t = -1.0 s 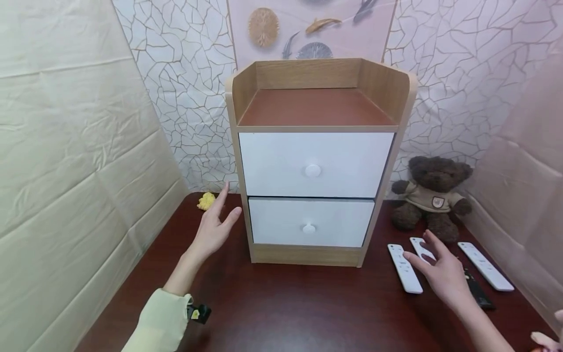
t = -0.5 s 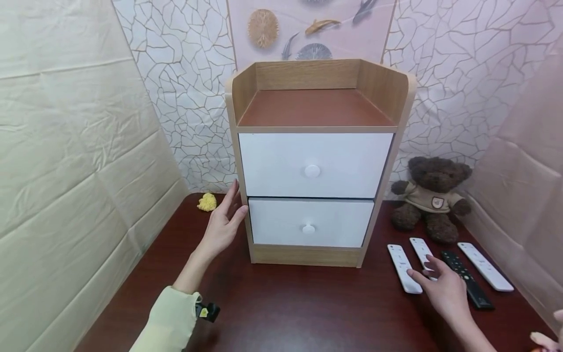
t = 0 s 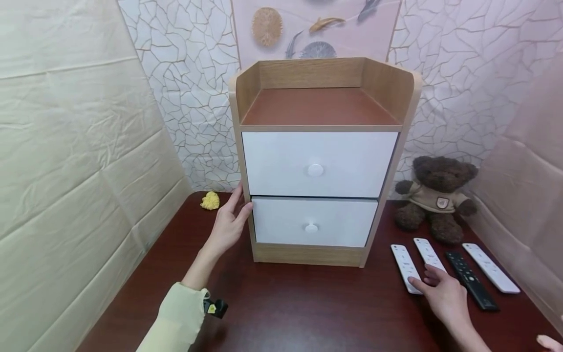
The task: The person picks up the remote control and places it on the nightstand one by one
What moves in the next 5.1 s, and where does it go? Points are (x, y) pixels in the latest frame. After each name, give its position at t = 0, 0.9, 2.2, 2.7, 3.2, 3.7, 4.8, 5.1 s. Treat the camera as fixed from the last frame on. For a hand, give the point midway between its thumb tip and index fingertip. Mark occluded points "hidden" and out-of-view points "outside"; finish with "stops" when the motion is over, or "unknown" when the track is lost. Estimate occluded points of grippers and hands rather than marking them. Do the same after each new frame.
white remote control: (407, 269) (407, 266) (427, 253) (437, 229) (441, 209) (437, 183) (334, 106) (315, 98)
right hand: (421, 270) (414, 275) (440, 268) (449, 246) (457, 229) (453, 206) (354, 126) (330, 115)

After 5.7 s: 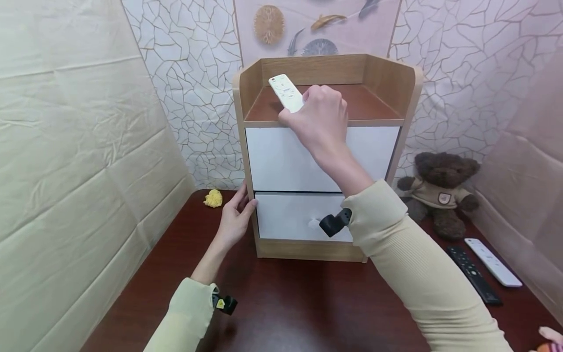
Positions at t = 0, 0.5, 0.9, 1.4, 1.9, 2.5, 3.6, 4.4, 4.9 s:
white remote control: (288, 94) (281, 96) (281, 101) (272, 104) stops
right hand: (303, 113) (294, 112) (288, 113) (281, 110) (283, 105) (363, 126) (455, 220) (455, 253) (456, 264)

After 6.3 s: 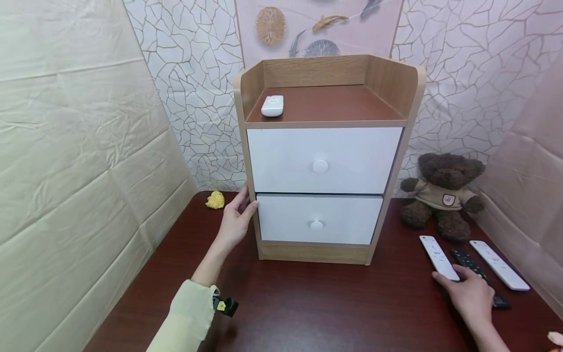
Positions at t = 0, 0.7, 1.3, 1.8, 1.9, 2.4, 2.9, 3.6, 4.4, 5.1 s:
white remote control: (439, 258) (443, 259) (448, 256) (455, 240) (456, 236) (455, 219) (456, 196) (443, 158) (378, 122) (333, 89)
right hand: (450, 269) (456, 271) (462, 267) (466, 252) (467, 249) (471, 235) (474, 218) (470, 187) (405, 142) (351, 102)

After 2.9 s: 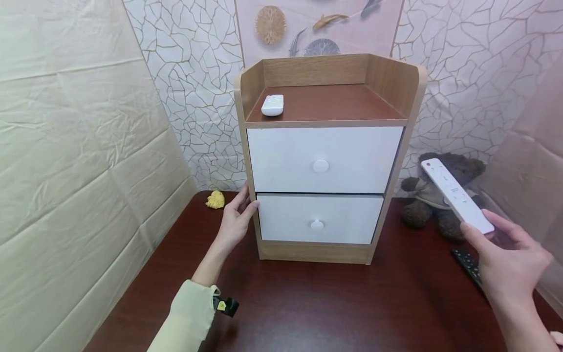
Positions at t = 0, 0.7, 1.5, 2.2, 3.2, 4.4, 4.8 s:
white remote control: (457, 196) (445, 158) (379, 121) (332, 88) (309, 94) (300, 102) (301, 103)
right hand: (475, 217) (471, 187) (406, 142) (351, 101) (321, 100) (314, 106) (326, 102)

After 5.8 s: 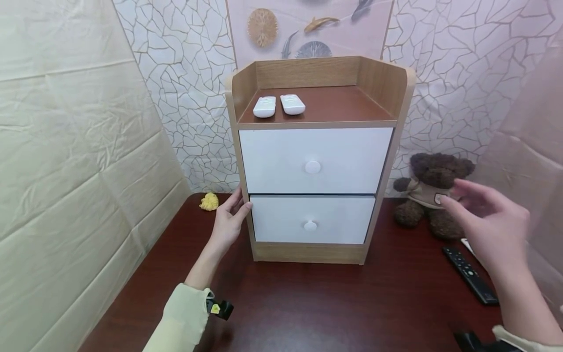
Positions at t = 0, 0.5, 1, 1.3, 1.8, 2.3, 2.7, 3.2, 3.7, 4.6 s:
right hand: (449, 191) (464, 238) (480, 261) (487, 268) (487, 275) (487, 279) (485, 279) (482, 278) (478, 278) (477, 275)

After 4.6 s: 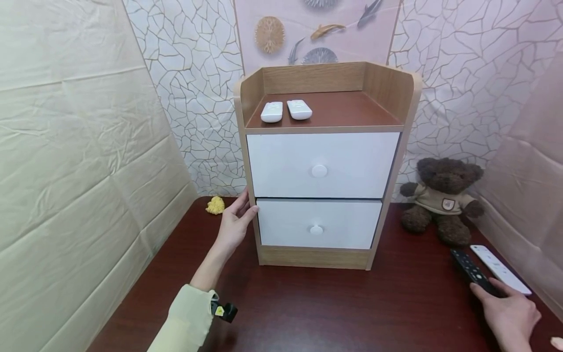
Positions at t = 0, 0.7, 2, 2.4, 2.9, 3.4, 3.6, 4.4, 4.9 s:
black remote control: (476, 275) (465, 249) (455, 194) (437, 174) (406, 148) (371, 118) (360, 104) (328, 98) (320, 105)
right hand: (488, 282) (477, 254) (463, 201) (445, 181) (416, 154) (382, 123) (370, 113) (338, 104) (335, 110)

